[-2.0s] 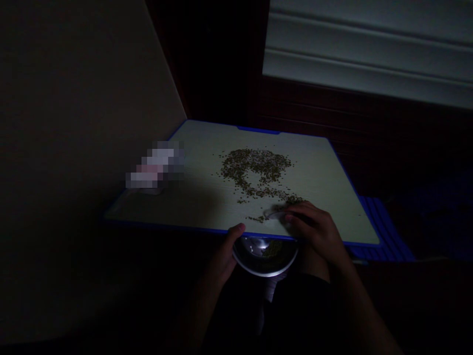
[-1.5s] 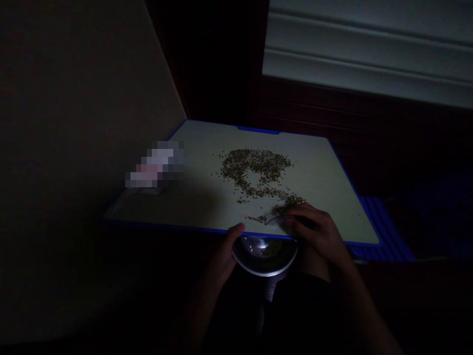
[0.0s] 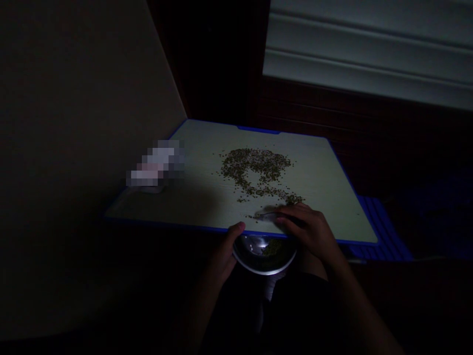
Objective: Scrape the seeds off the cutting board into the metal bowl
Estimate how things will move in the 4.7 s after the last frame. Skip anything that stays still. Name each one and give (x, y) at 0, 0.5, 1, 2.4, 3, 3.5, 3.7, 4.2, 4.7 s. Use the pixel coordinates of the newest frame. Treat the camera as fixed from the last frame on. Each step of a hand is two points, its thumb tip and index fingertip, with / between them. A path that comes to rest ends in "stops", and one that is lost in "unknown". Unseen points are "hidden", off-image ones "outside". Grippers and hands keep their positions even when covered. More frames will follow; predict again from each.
small metal scraping tool: (269, 214) (267, 219) (267, 221) (278, 212) (278, 219) (278, 221) (276, 218) (277, 210) (276, 220)
right hand: (280, 221)/(272, 213) (278, 226)/(269, 217) (278, 228)/(270, 219) (288, 219)/(282, 214) (286, 224)/(280, 219) (286, 226)/(281, 220) (285, 224)/(280, 218) (287, 219)/(282, 213) (284, 225)/(278, 219)

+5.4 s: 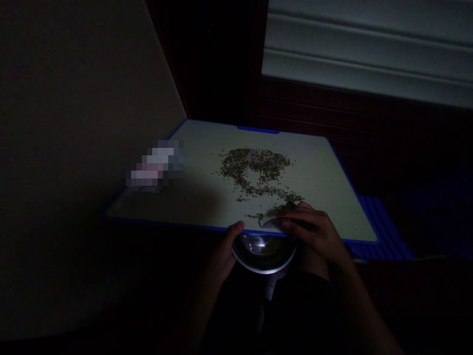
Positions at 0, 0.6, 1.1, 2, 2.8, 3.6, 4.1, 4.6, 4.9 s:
small metal scraping tool: (273, 219) (274, 207) (273, 209) (275, 213) (274, 220) (273, 211) (274, 213) (274, 213) (272, 219)
right hand: (283, 225)/(277, 220) (285, 217)/(279, 209) (284, 217)/(277, 210) (286, 219)/(278, 216) (284, 225)/(279, 222) (283, 220)/(278, 213) (284, 221)/(277, 215) stops

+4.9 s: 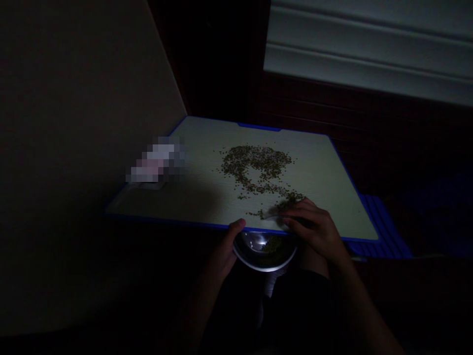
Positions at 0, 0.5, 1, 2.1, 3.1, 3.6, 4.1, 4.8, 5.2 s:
small metal scraping tool: (273, 217) (274, 213) (272, 214) (273, 219) (272, 221) (274, 206) (273, 196) (272, 206) (274, 206)
right hand: (285, 222)/(278, 217) (284, 220)/(277, 216) (284, 221)/(277, 218) (284, 223)/(279, 220) (283, 226)/(279, 223) (285, 218)/(282, 210) (288, 200)/(285, 194) (281, 210)/(276, 207) (285, 212)/(282, 209)

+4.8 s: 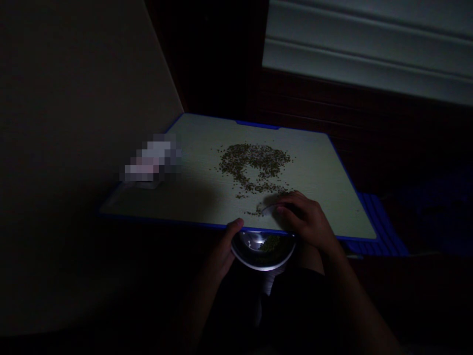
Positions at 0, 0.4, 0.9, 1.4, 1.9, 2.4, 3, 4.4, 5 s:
small metal scraping tool: (271, 205) (273, 205) (275, 203) (272, 210) (273, 214) (273, 202) (272, 206) (270, 215) (272, 204)
right hand: (280, 210)/(275, 207) (284, 212)/(281, 208) (285, 212)/(282, 208) (283, 216)/(281, 215) (283, 220)/(285, 224) (287, 208)/(286, 207) (281, 212)/(281, 213) (279, 219)/(276, 218) (281, 211)/(278, 208)

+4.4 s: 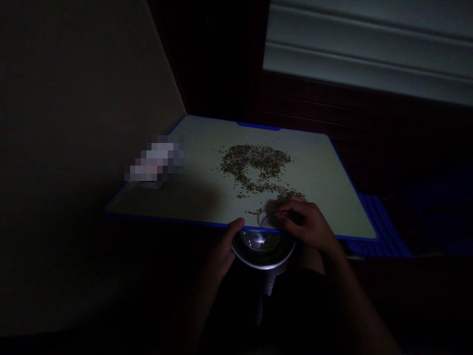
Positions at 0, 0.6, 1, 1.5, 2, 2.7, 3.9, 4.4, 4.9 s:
small metal scraping tool: (270, 215) (272, 204) (272, 201) (271, 203) (271, 206) (270, 209) (270, 205) (270, 214) (271, 209)
right hand: (279, 218)/(276, 218) (281, 211)/(278, 208) (281, 207)/(277, 203) (279, 209)/(274, 205) (279, 211)/(275, 208) (279, 214)/(273, 212) (280, 211)/(275, 208) (278, 216)/(275, 216) (280, 213)/(276, 212)

